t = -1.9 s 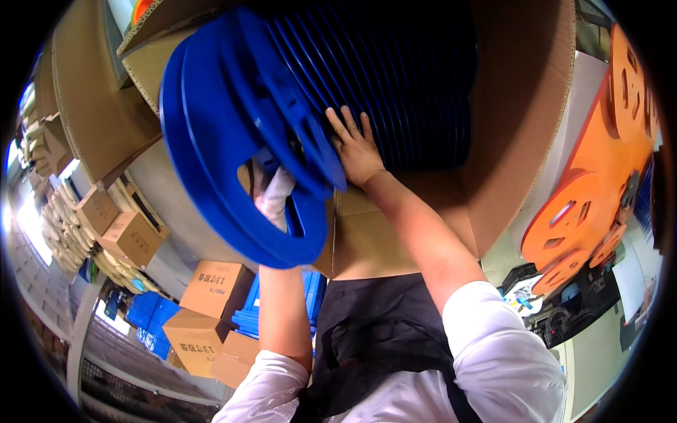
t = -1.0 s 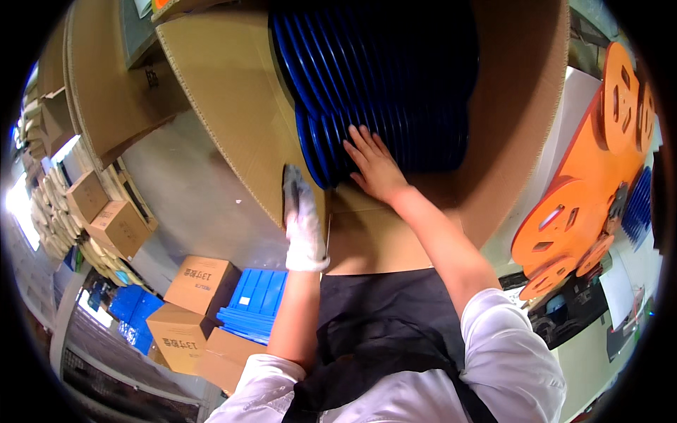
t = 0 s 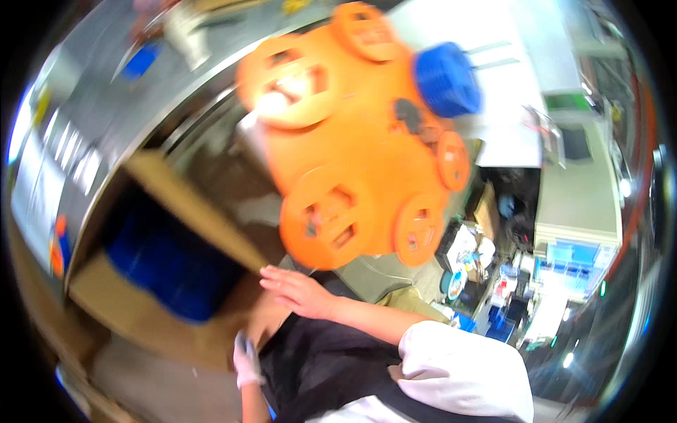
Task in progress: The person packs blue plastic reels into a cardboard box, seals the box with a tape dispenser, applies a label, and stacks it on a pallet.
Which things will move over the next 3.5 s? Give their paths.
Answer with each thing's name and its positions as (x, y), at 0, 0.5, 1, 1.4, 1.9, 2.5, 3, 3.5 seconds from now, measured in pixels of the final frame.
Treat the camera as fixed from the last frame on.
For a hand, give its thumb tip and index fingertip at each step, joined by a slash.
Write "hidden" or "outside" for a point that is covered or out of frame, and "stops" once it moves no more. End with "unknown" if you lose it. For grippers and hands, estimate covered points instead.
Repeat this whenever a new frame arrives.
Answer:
blue plastic reel: (457, 77) (457, 77) (468, 91) (458, 126) (216, 336) (190, 378) (149, 415) (148, 422)
blue plastic reel: hidden hidden (452, 97) (458, 113) (227, 267) (222, 306) (264, 311) (265, 291)
left hand: (249, 341)/(240, 333) (278, 332)/(271, 325) (264, 337)/(257, 332) (272, 337)/(266, 331) (192, 391)/(185, 381) (199, 381)/(168, 370) (160, 420)/(170, 384) outside/(157, 403)
right hand: (279, 299)/(264, 281) (452, 119)/(469, 108) (451, 120)/(456, 112) (473, 152)/(463, 154) (342, 285)/(317, 303) (311, 320)/(280, 335) (330, 375)/(297, 348) (382, 322)/(332, 322)

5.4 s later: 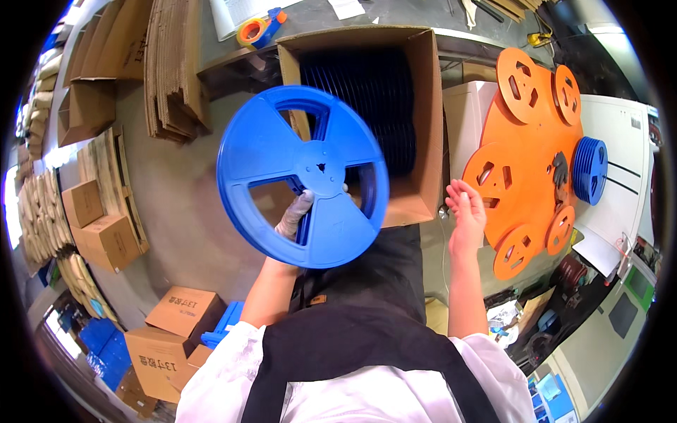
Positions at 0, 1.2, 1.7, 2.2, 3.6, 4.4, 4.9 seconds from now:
open cardboard box: (381, 116) (381, 125) (379, 126) (370, 126) (370, 168) (363, 157) (361, 155)
blue plastic reel: (291, 180) (336, 108) (337, 109) (337, 114) (348, 154) stops
blue plastic reel: (317, 171) (371, 125) stops
left hand: (312, 192)/(339, 182) (318, 124)/(307, 120) (321, 123)/(312, 122) (323, 134)/(311, 130) (315, 212)/(306, 204) (324, 236)/(320, 234) (322, 228)/(317, 233)
right hand: (464, 194)/(459, 182) (426, 137)/(430, 130) (428, 137)/(432, 130) (430, 138)/(434, 133) (429, 179)/(439, 176) (427, 213)/(436, 215) (428, 205)/(436, 209)

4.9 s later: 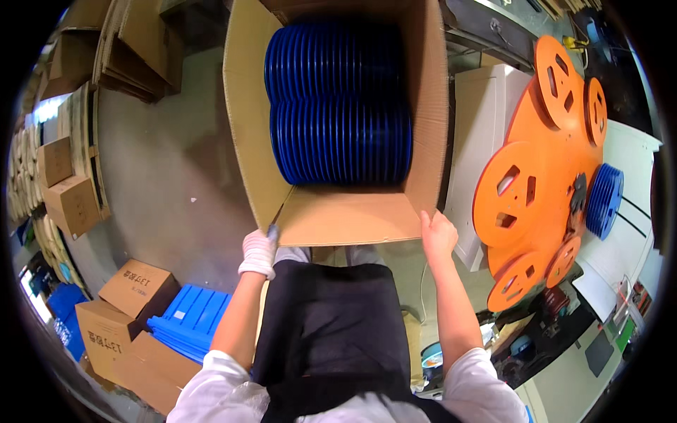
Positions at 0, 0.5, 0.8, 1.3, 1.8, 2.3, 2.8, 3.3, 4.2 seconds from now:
open cardboard box: (338, 116) (347, 90) (333, 74) stops
left hand: (275, 212)/(270, 218) (275, 206)/(262, 194) (251, 196)/(242, 180) (246, 196)/(244, 182) (249, 196)/(247, 187) stops
right hand: (422, 202)/(432, 208) (427, 197)/(438, 203) (417, 164)/(440, 140) (299, 60)/(305, 46) (306, 76)/(315, 71) (316, 129)/(325, 116) (299, 68)/(302, 58) (285, 83)/(291, 78) (284, 160)/(296, 142)

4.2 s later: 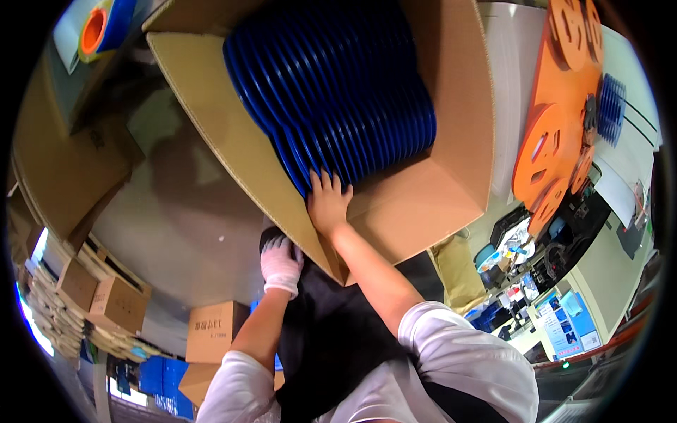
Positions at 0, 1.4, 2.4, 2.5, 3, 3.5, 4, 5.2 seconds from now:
right hand: (308, 199)/(310, 176) (384, 161)/(405, 136) (413, 120)/(415, 115) (413, 119)/(417, 118) (412, 119)/(404, 111) (400, 118)/(396, 111) (391, 121)/(387, 116) (366, 133)/(364, 128)

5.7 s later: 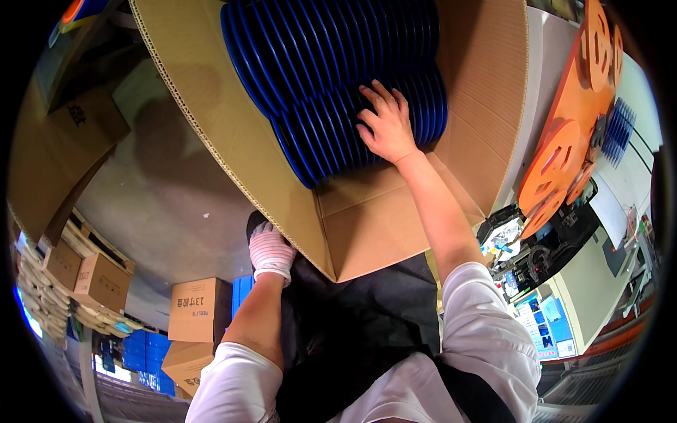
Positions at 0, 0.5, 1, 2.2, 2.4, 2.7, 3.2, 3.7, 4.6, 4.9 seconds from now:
right hand: (366, 123)/(365, 119) (357, 128)/(353, 126) (344, 133)/(337, 134) (315, 145)/(310, 139) (312, 148)/(299, 144) (304, 152)/(295, 137) (305, 156)/(309, 136) (315, 187)/(319, 175) (286, 77)/(284, 57) (292, 111)/(299, 89)

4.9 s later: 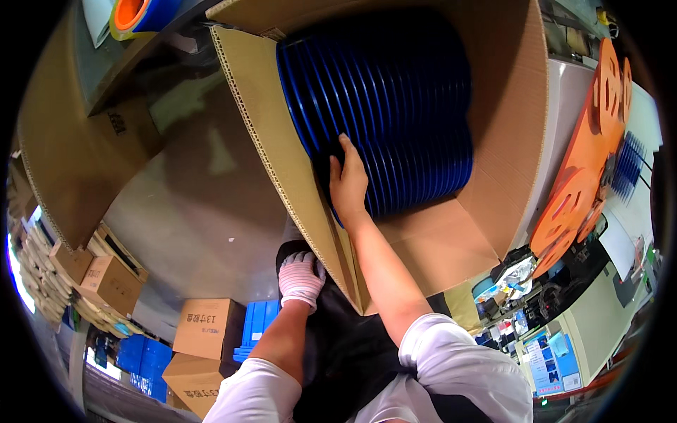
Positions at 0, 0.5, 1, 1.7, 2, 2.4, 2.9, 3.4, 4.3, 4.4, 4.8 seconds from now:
open cardboard box: (381, 137) (381, 137) (384, 143) (373, 152) (384, 150) (387, 153) (382, 158) (391, 156) (401, 175) (405, 178) (407, 177)
left hand: (320, 263)/(312, 257) (319, 263)/(310, 254) (291, 247)/(286, 234) (246, 6)/outside (239, 55)/(261, 27) (282, 120)/(284, 79) (322, 121)/(292, 109) (280, 109)/(296, 77) (273, 118)/(283, 85) (282, 112)/(293, 81) (296, 114)/(306, 81)
right hand: (338, 158)/(346, 138) (377, 210)/(378, 191) (449, 253)/(461, 246) (407, 171)/(444, 183) (393, 184)/(435, 178) (393, 185)/(435, 177) (391, 190)/(432, 176) (390, 190)/(431, 176) (416, 251)/(427, 239) (415, 275)/(426, 265) (341, 205)/(350, 201)

